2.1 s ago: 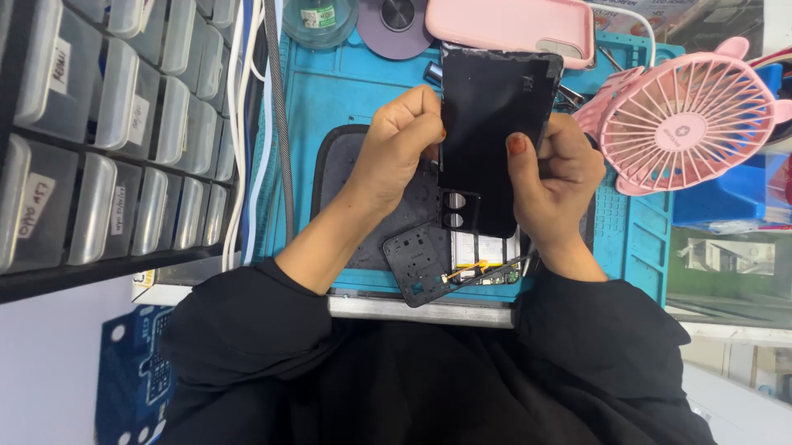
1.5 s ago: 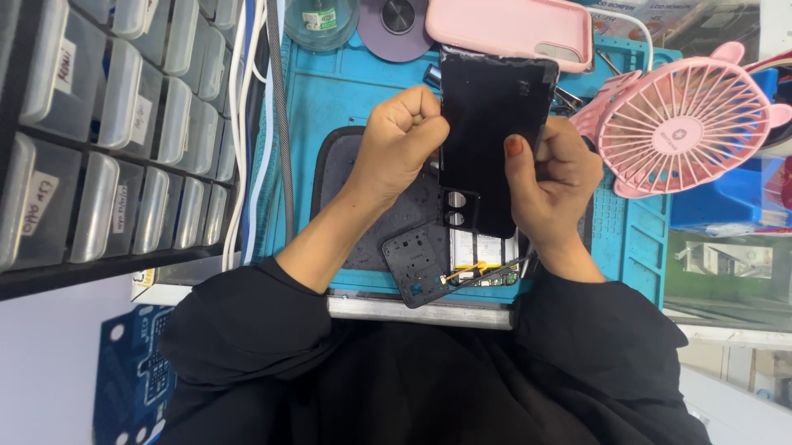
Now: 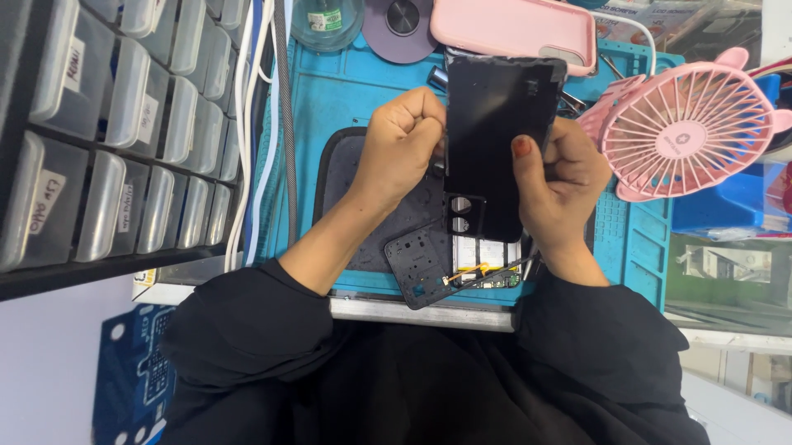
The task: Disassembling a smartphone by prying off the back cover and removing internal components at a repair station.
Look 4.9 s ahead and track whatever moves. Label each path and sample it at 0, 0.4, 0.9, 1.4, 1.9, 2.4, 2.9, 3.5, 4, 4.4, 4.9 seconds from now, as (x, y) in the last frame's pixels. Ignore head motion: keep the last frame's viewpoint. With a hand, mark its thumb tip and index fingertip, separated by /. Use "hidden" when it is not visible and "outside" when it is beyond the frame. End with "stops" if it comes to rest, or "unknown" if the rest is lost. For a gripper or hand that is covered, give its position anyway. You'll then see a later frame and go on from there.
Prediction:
black phone back cover: (497, 145) (516, 134) (513, 136) (519, 137) (580, 101) (549, 113) (531, 127) (536, 123) (514, 136) (521, 134) (520, 137)
left hand: (432, 129)/(445, 139) (470, 118)/(467, 121) (458, 115)/(440, 138) (453, 138)/(437, 146) (457, 158)/(440, 177) (479, 146)/(479, 132) (461, 151)/(450, 159) (460, 146)/(460, 156) (454, 126)/(438, 147) (435, 105)/(429, 136) (430, 120)/(442, 137)
right hand: (537, 134)/(533, 139) (544, 129)/(544, 137) (542, 124)/(543, 135) (547, 127)/(548, 127) (623, 93)/(621, 112) (582, 106)/(583, 115) (558, 120)/(557, 131) (572, 118)/(567, 113) (546, 120)/(548, 114) (548, 113)/(558, 141) (546, 117)/(551, 134)

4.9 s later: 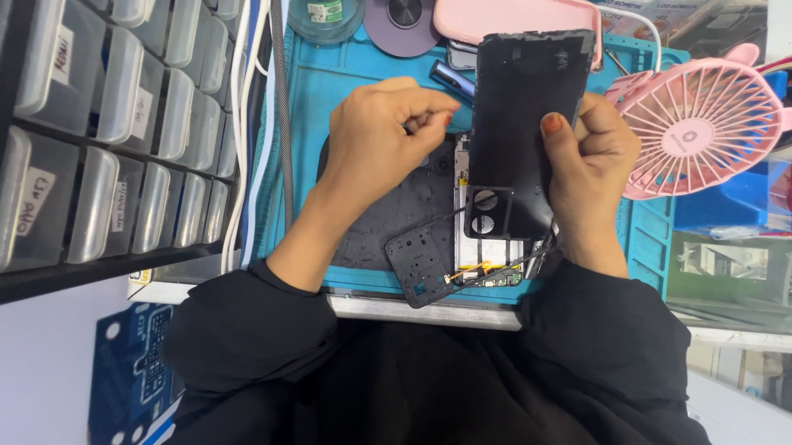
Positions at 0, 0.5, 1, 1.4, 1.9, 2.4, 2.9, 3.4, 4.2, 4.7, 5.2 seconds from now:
black phone back cover: (525, 133) (528, 132) (514, 138) (499, 155) (488, 164) (493, 159) (502, 167) (504, 165) (510, 171) (514, 170) (511, 187)
left hand: (433, 115)/(445, 133) (467, 106)/(433, 154) (478, 123)/(462, 134) (442, 82)/(461, 62) (444, 79)/(427, 110) (429, 96)/(445, 89) (417, 103)/(418, 115) (433, 107)/(438, 104) (426, 101)/(425, 120) (434, 90)/(438, 108) (428, 95)/(421, 102)
right hand: (551, 113)/(556, 130) (567, 116)/(566, 117) (543, 118)/(542, 120) (524, 132)/(523, 132) (504, 135)/(505, 146) (506, 127)/(506, 105) (511, 135)/(501, 110) (519, 131)/(509, 108) (520, 139)/(505, 110) (527, 134)/(510, 112) (514, 154)/(493, 139)

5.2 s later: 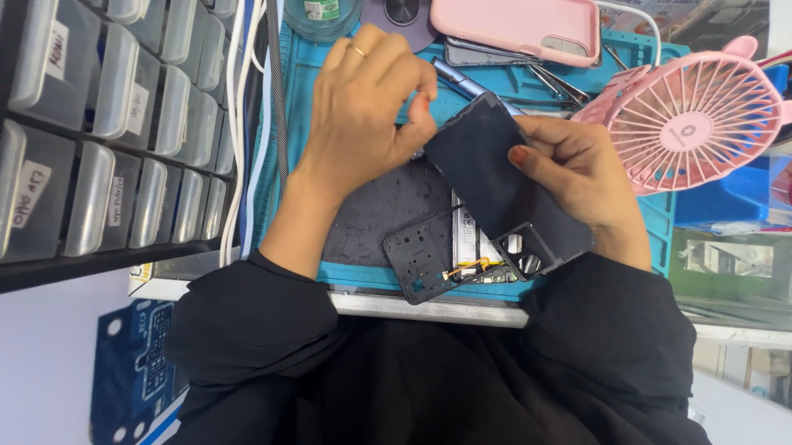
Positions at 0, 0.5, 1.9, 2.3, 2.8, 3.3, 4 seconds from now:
black phone back cover: (507, 183) (498, 176) (473, 173) (472, 176) (471, 173) (469, 168) (464, 179)
left hand: (423, 91)/(416, 98) (483, 123)/(457, 103) (480, 157)/(479, 166) (479, 163)/(472, 171) (474, 164)/(471, 159) (477, 157)/(476, 154) (472, 172)/(471, 169)
right hand: (510, 150)/(489, 135) (515, 144)/(501, 120) (558, 103)/(539, 113) (550, 103)/(534, 128) (536, 118)/(531, 122) (531, 116)/(521, 128) (505, 131)/(509, 110)

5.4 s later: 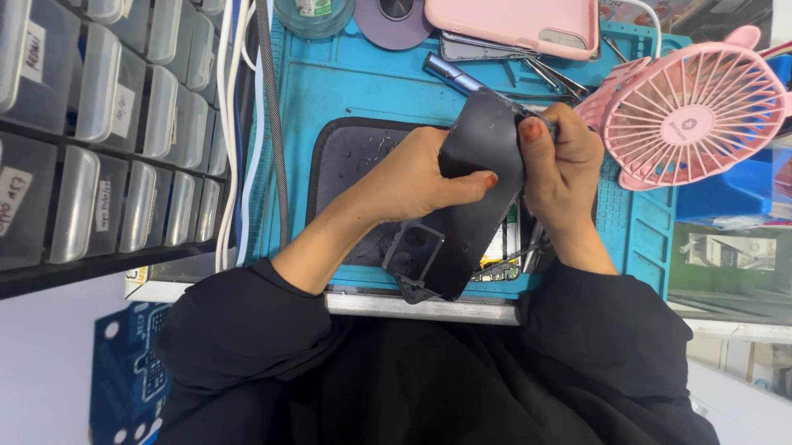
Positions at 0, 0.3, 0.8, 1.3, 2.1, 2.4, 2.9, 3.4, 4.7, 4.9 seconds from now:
black phone back cover: (465, 193) (473, 181) (476, 190) (474, 193) (476, 194) (476, 188) (473, 195) (465, 184) (423, 69) (421, 68)
left hand: (482, 183)/(492, 163) (494, 174)/(479, 168) (491, 179)/(490, 180) (484, 179)/(483, 184) (488, 180)/(486, 184) (490, 178)/(489, 181) (487, 184)/(486, 184) (475, 179)/(475, 174) (493, 118)/(488, 142) (491, 118)/(495, 133)
right hand: (537, 121)/(531, 149) (527, 120)/(515, 96) (547, 97)/(532, 106) (528, 112)/(530, 100) (537, 108)/(528, 98) (548, 106)/(525, 95) (528, 107)/(516, 103) (500, 134)/(507, 98) (497, 139)/(500, 102) (500, 147)/(495, 99)

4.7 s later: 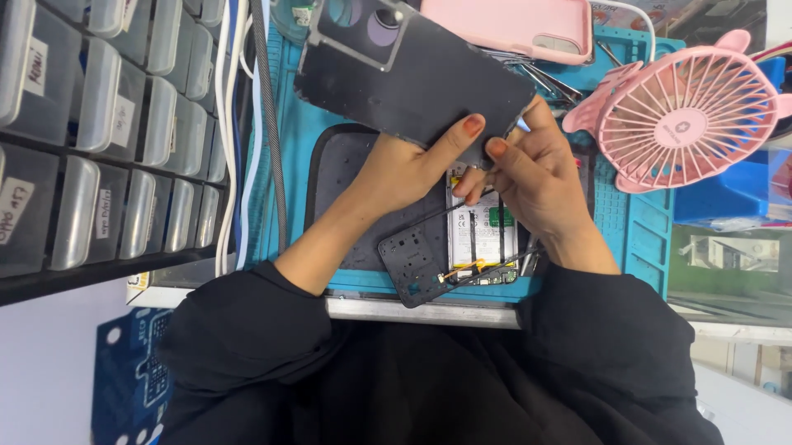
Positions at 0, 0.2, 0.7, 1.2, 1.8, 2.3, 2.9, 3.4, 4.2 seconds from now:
black phone back cover: (415, 77) (413, 75) (414, 77) (389, 66) (416, 86) (401, 76) (471, 42) (475, 42) (485, 43)
left hand: (483, 124)/(479, 147) (480, 123)/(486, 138) (470, 122)/(471, 138) (456, 100)/(440, 133) (477, 126)/(472, 157) (476, 101)/(469, 128) (418, 74)/(440, 101) (424, 88)/(448, 106) (415, 88)/(424, 108)
right hand: (490, 144)/(493, 108) (492, 151)/(487, 105) (498, 160)/(499, 87) (533, 110)/(504, 113) (461, 154)/(491, 155) (480, 152)/(473, 165) (542, 116)/(517, 133) (532, 113)/(526, 140) (535, 112)/(527, 138)

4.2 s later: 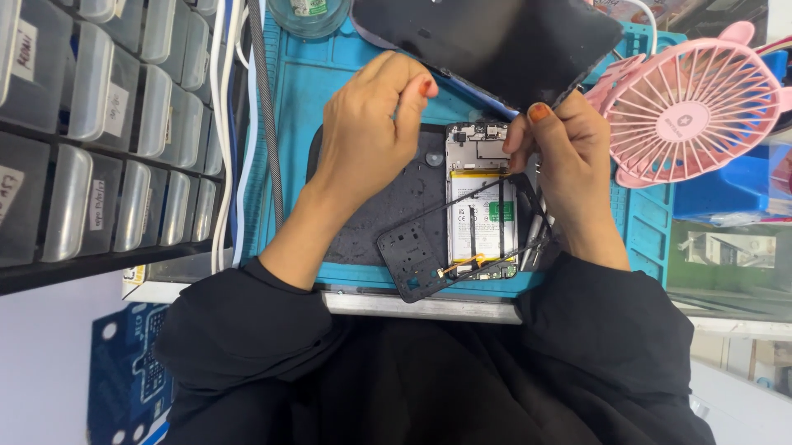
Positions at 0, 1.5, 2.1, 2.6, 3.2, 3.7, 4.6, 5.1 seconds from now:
black phone back cover: (486, 35) (447, 56) (455, 57) (445, 62) stops
left hand: (416, 79)/(425, 100) (484, 128)/(474, 139) (480, 134)/(478, 135) (465, 139)/(470, 142) (453, 143)/(463, 150) (457, 143)/(467, 152) (463, 131)/(468, 128) (454, 143)/(451, 147)
right hand: (537, 105)/(528, 132) (514, 134)/(491, 131) (519, 129)/(496, 113) (493, 145)/(477, 153) (496, 151)/(476, 145) (489, 149)/(476, 169) (498, 134)/(486, 160) (506, 137)/(487, 147)

